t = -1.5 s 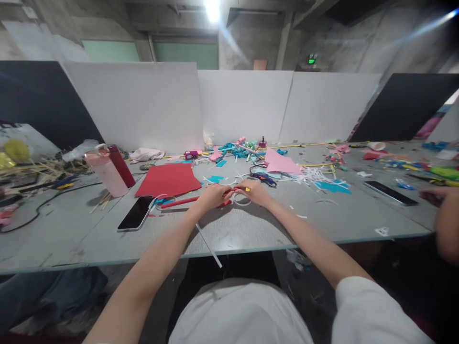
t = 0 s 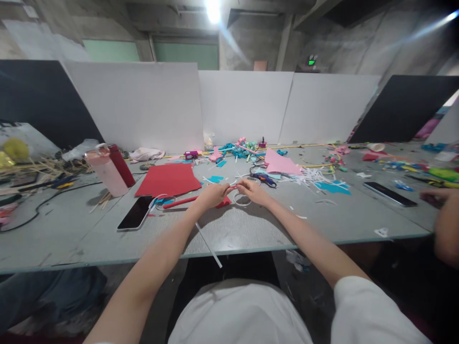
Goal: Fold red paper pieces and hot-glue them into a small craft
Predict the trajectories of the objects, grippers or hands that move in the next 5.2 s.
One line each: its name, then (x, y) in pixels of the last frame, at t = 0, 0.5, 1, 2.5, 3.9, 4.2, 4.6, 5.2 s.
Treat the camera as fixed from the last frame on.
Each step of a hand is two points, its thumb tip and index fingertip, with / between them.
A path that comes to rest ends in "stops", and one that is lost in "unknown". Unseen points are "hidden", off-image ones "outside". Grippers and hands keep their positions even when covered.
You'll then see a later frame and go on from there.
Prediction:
long folded red paper strip: (198, 198) (198, 199) (198, 199) (231, 187) (253, 175) (256, 170) (254, 170) (253, 175)
right hand: (237, 186)/(237, 190) (238, 186)/(240, 190) (240, 183)/(241, 188) (240, 180)/(240, 186) (256, 167)/(257, 174) (242, 179)/(244, 183) (238, 183)/(240, 186) (256, 170)/(258, 176)

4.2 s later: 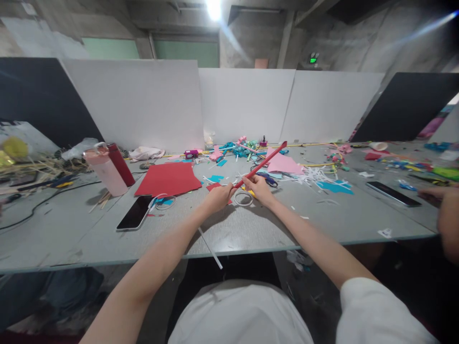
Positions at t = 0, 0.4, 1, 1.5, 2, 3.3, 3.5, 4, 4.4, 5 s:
long folded red paper strip: (257, 169) (255, 170) (253, 174) (251, 176) (251, 176) (222, 183) (222, 183) (219, 185) (217, 185) (214, 188)
left hand: (235, 191)/(231, 191) (235, 191)/(232, 192) (233, 190)/(229, 191) (235, 194)/(230, 198) (233, 192)/(228, 196) (223, 184)/(224, 186) (223, 185)/(223, 186) (225, 187)/(226, 187) stops
right hand: (243, 178)/(244, 182) (239, 182)/(240, 185) (257, 169)/(259, 175) (248, 176)/(248, 183) (243, 178)/(246, 188) (256, 167)/(256, 178) (253, 171)/(251, 178) (250, 172)/(249, 183) (264, 164)/(258, 172) (243, 179)/(246, 188)

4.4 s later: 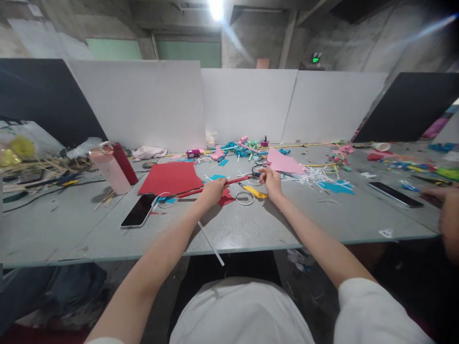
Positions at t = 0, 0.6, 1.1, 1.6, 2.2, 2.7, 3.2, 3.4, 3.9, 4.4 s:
right hand: (266, 164)/(259, 172) (245, 178)/(247, 188) (253, 171)/(250, 180) (248, 175)/(250, 184) (243, 181)/(245, 182) (246, 177)/(251, 187) (243, 179)/(246, 186) (248, 174)/(249, 188) (248, 176)/(250, 174) (245, 178)/(242, 171)

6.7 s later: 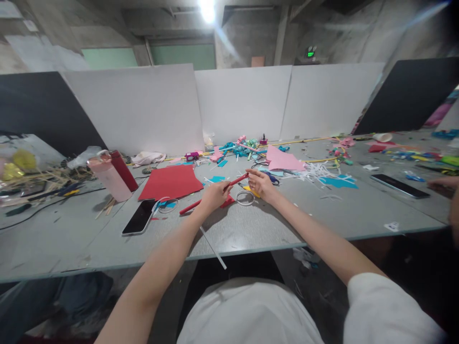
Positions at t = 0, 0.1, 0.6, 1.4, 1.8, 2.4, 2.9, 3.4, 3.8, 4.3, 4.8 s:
left hand: (231, 187)/(232, 187) (232, 187)/(233, 187) (232, 187)/(234, 186) (232, 187)/(233, 188) (232, 188)/(232, 191) (231, 191)/(231, 193) (231, 190)/(231, 193) (233, 195)/(232, 197) (230, 193)/(232, 194) (232, 189)/(233, 190) (232, 189)/(232, 189)
right hand: (248, 176)/(247, 171) (249, 176)/(247, 170) (251, 175)/(249, 169) (249, 176)/(247, 169) (249, 175)/(246, 171) (246, 178)/(245, 176) (248, 179)/(245, 174) (244, 184)/(243, 183) (246, 184)/(242, 178) (251, 175)/(247, 172) (249, 175)/(248, 172)

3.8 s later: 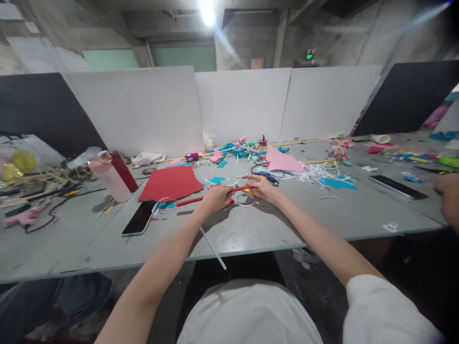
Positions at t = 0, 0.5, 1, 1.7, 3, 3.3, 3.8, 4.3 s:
right hand: (246, 185)/(242, 179) (250, 176)/(247, 173) (249, 176)/(248, 172) (245, 177)/(244, 179) stops

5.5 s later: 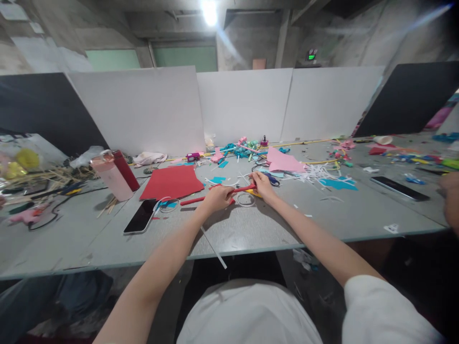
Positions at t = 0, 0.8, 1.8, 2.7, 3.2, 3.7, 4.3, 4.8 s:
left hand: (233, 194)/(233, 197) (231, 192)/(230, 195) (232, 191)/(230, 194) (230, 188)/(229, 192) stops
right hand: (251, 172)/(250, 178) (248, 176)/(248, 185) (249, 176)/(249, 184) (251, 175)/(247, 185) (249, 179)/(246, 187) (248, 174)/(248, 177) (245, 182)/(244, 179) (245, 181)/(247, 181)

